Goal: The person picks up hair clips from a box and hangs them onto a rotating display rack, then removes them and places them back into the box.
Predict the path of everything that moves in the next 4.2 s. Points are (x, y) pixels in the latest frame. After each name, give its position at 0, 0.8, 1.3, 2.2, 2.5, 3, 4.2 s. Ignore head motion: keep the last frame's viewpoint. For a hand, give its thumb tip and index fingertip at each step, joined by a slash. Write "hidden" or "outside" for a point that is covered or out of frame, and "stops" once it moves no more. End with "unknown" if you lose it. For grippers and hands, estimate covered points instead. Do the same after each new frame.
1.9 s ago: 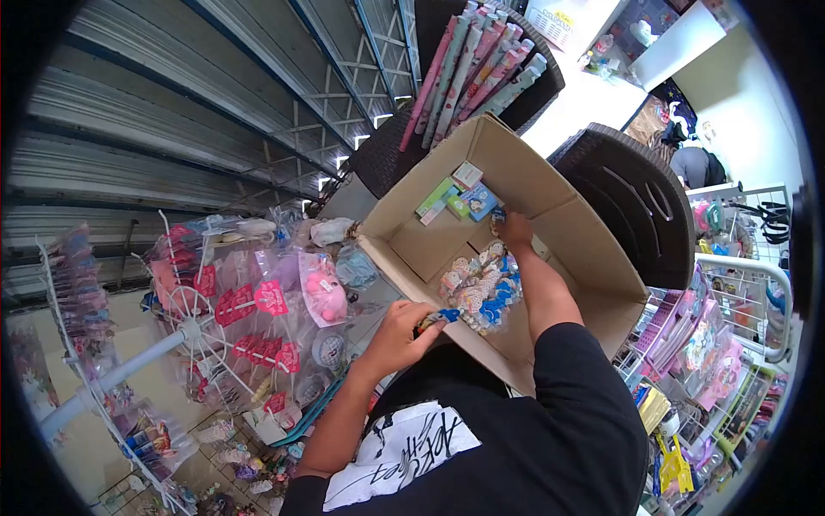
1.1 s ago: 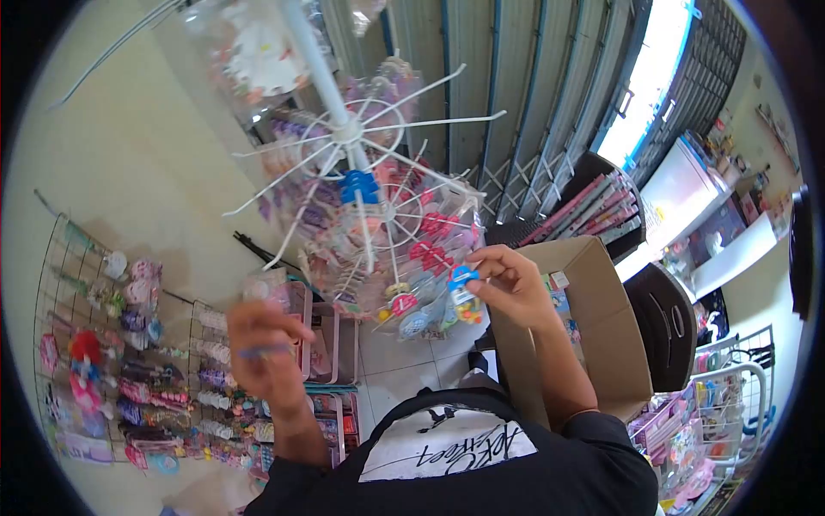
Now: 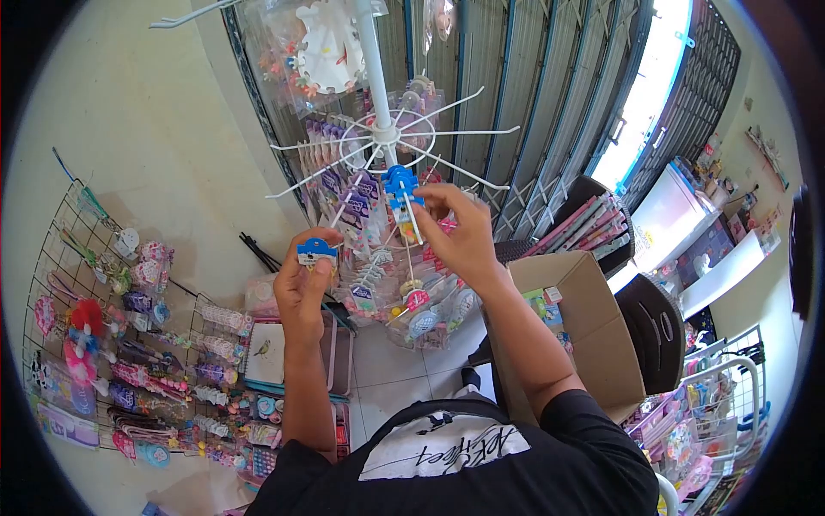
yellow hair clip on blue card: (317, 255) (420, 267) (426, 268) (406, 210) (406, 210) hidden hidden
hair clip on blue card: hidden hidden hidden hidden hidden (563, 338) (523, 317)
left hand: (327, 259)/(329, 234) (306, 263)/(288, 228) (319, 253)/(312, 227) (362, 305)/(342, 284) (524, 361)/(541, 339) (518, 352)/(535, 331) (526, 322)/(523, 321)
right hand: (416, 212)/(420, 194) (434, 268)/(433, 276) (441, 265)/(440, 273) (494, 237)/(497, 240) (588, 299)/(587, 302) (565, 336)/(569, 335) (561, 346)/(567, 344)

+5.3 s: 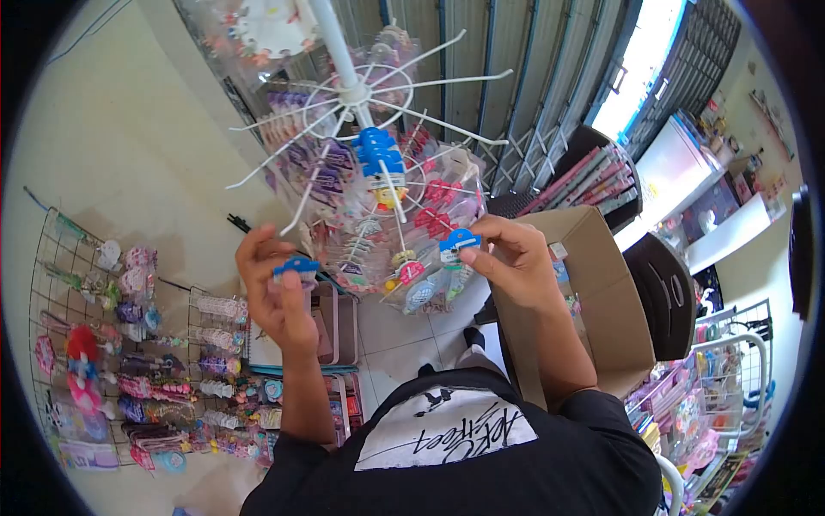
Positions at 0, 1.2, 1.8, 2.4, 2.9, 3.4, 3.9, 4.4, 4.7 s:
hair clip on blue card: (298, 272) (395, 286) (404, 235) (391, 184) (391, 184) hidden hidden hidden hidden
hair clip on blue card: (459, 249) (382, 187) (382, 187) hidden hidden hidden hidden hidden hidden
star hair clip on pink card: hidden hidden hidden hidden hidden (566, 313) (538, 269) (534, 268) (531, 275)
hair clip on blue card: hidden hidden hidden hidden hidden hidden (598, 278) (574, 297) (578, 294)
left hand: (288, 271)/(289, 260) (377, 299)/(371, 270) (291, 234)/(298, 215) (290, 241)/(283, 217) (531, 327)/(546, 305) (528, 318)/(544, 301) (546, 285)/(552, 263) (533, 268)/(531, 266) (530, 276)/(527, 276)
right hand: (466, 258)/(464, 241) (394, 297)/(396, 285) (413, 234)/(418, 244) (416, 193)/(425, 190) (543, 267)/(541, 270) (569, 314)/(567, 316) (549, 276)/(549, 274) (568, 304)/(570, 301) (572, 302)/(577, 296)

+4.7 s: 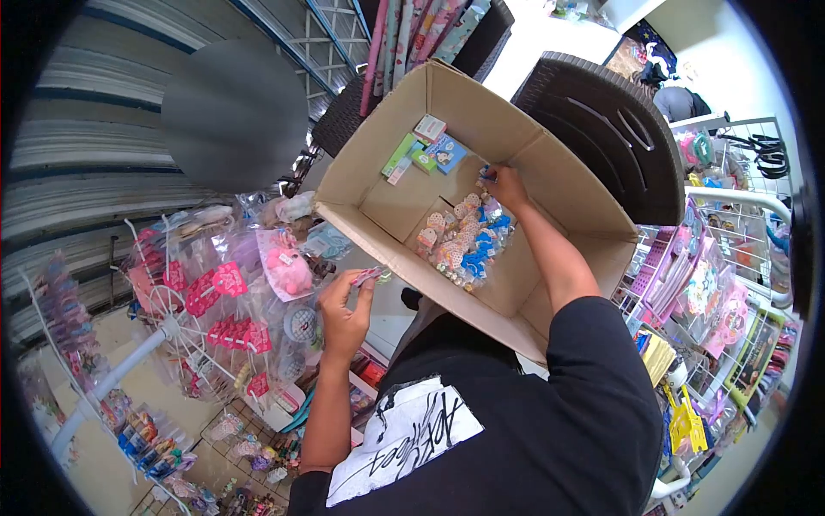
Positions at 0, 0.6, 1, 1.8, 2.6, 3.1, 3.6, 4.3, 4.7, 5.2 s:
white rotating display rack: (88, 404) (88, 404) (88, 404) (93, 430) (101, 461) (101, 461) (111, 482) (123, 508) (125, 512) (98, 452)
star hair clip on pink card: (373, 275) (294, 451) (196, 510) (197, 501) outside outside outside (209, 514) (187, 505) (187, 505)
hair clip on blue card: (486, 177) (273, 433) outside outside hidden hidden hidden hidden hidden hidden
left hand: (370, 281)/(369, 279) (283, 443)/(286, 434) outside/(178, 505) (192, 504)/(188, 494) (265, 513)/(257, 513) outside/(204, 510) (195, 509)/(167, 503) (200, 514)/(174, 511) (197, 513)/(172, 509) outside
right hand: (485, 183)/(489, 170) (291, 384)/(273, 371) (209, 511)/(192, 497) (191, 488)/(173, 481) outside/(256, 514) (253, 510)/(252, 501) outside/(250, 510) (207, 509)/(218, 499) (207, 515)/(203, 506) (138, 459)/(110, 422)

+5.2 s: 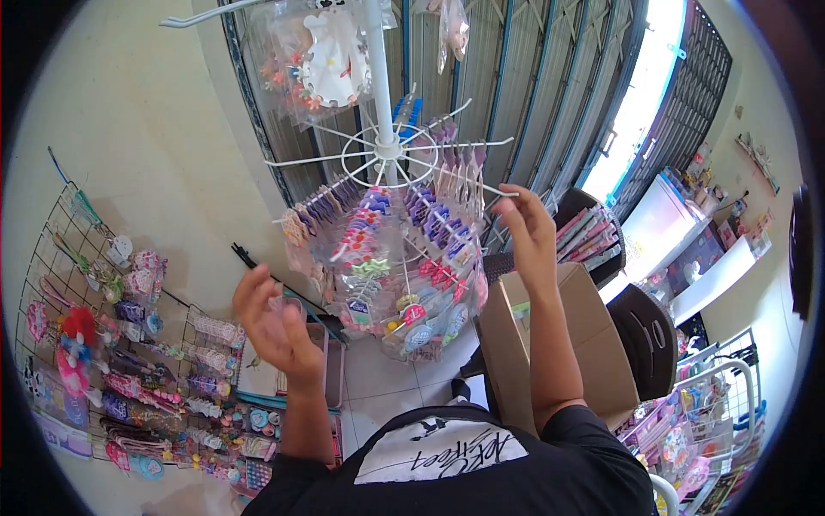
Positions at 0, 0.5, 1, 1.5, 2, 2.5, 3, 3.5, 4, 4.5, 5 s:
hair clip on blue card: hidden hidden hidden hidden hidden hidden hidden (551, 357) (524, 320) (521, 324) (517, 343)
hair clip on blue card: hidden hidden hidden hidden hidden hidden hidden hidden hidden (556, 366) (582, 305)
left hand: (285, 308)/(270, 282) (436, 372)/(436, 358) (427, 374)/(425, 354) (431, 338)/(432, 318) (487, 362)/(492, 344) (528, 346)/(533, 337) (530, 343)/(535, 337) (529, 347)/(532, 343) (531, 324)/(531, 323) (529, 321)/(530, 322) (521, 344)/(525, 343)
right hand: (506, 206)/(503, 187) (393, 379)/(368, 353) (527, 205)/(523, 177) (474, 265)/(474, 234) (614, 288)/(605, 281) (556, 357)/(559, 361) (563, 342)/(564, 344) (553, 352)/(555, 356) (542, 325)/(542, 325) (551, 373)/(552, 368) (577, 314)/(581, 311)

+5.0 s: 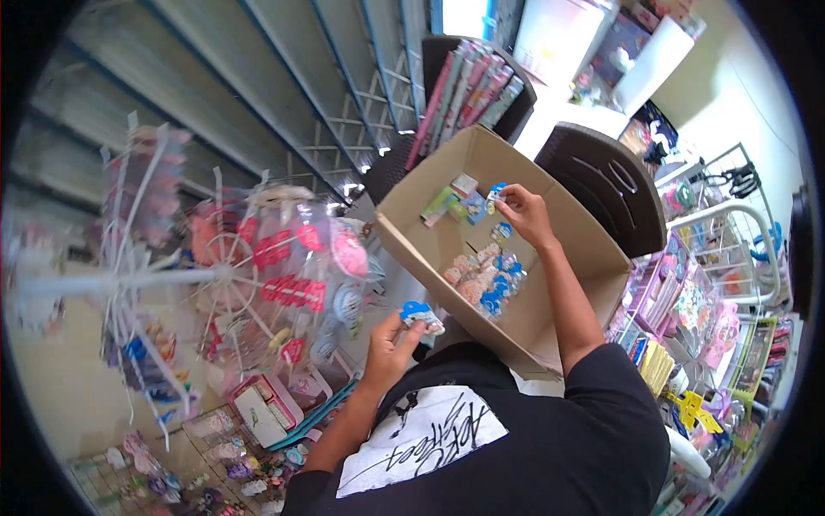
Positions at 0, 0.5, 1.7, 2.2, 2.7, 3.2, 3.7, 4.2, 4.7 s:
white rotating display rack: (113, 280) (113, 280) (93, 342) (91, 383) (93, 335) (104, 304) (115, 281) stops
hair clip on blue card: (420, 317) (232, 491) (168, 436) (233, 452) (214, 410) (186, 367) (194, 372) hidden hidden
hair clip on blue card: (496, 196) (254, 415) (178, 418) (161, 464) (161, 464) hidden hidden hidden hidden
left hand: (421, 326)/(427, 318) (223, 510)/(200, 476) (162, 456)/(156, 432) (235, 471)/(233, 462) (153, 443)/(142, 428) (155, 441)/(147, 428) (192, 497)/(179, 495) (441, 351)/(446, 320) (448, 307)/(451, 278)
right hand: (498, 203)/(502, 196) (279, 384)/(268, 375) (193, 398)/(179, 379) (238, 476)/(232, 470) (212, 425)/(219, 417) (184, 382)/(194, 372) (257, 383)/(260, 365) (512, 224)/(513, 226) (500, 236)/(506, 221)

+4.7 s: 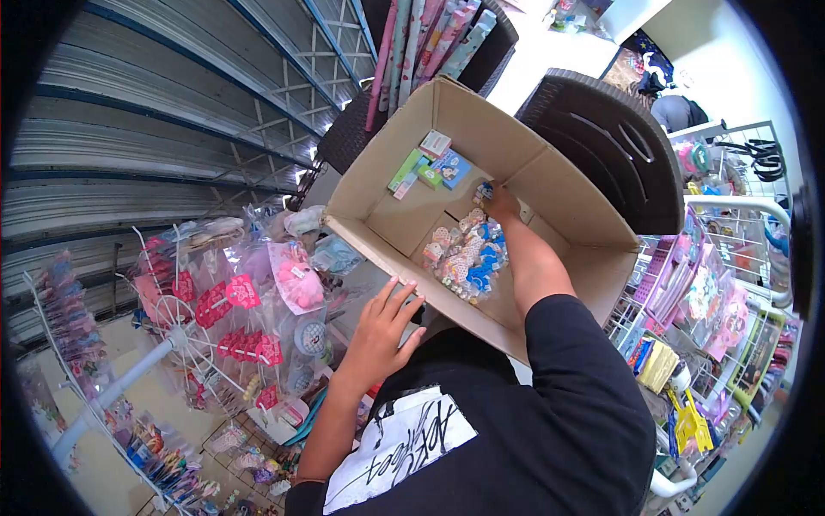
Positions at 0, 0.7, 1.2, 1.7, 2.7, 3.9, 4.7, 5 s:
hair clip on blue card: (485, 193) (495, 190) (406, 271) (379, 285) (337, 426) (191, 512) (217, 506) (193, 487)
hair clip on blue card: hidden hidden hidden (477, 205) (373, 329) (194, 507) (189, 506) hidden
left hand: (420, 332)/(420, 298) (418, 321)/(419, 290) (417, 286)/(418, 275) (379, 292)/(393, 288) (327, 442)/(345, 433) outside/(184, 515) outside/(176, 508) (181, 513)/(169, 497)
right hand: (483, 201)/(489, 181) (496, 199)/(499, 190) (448, 213)/(441, 208) (476, 207)/(480, 193) (381, 323)/(371, 301) (221, 505)/(204, 511) outside/(223, 513) (207, 503)/(210, 496)

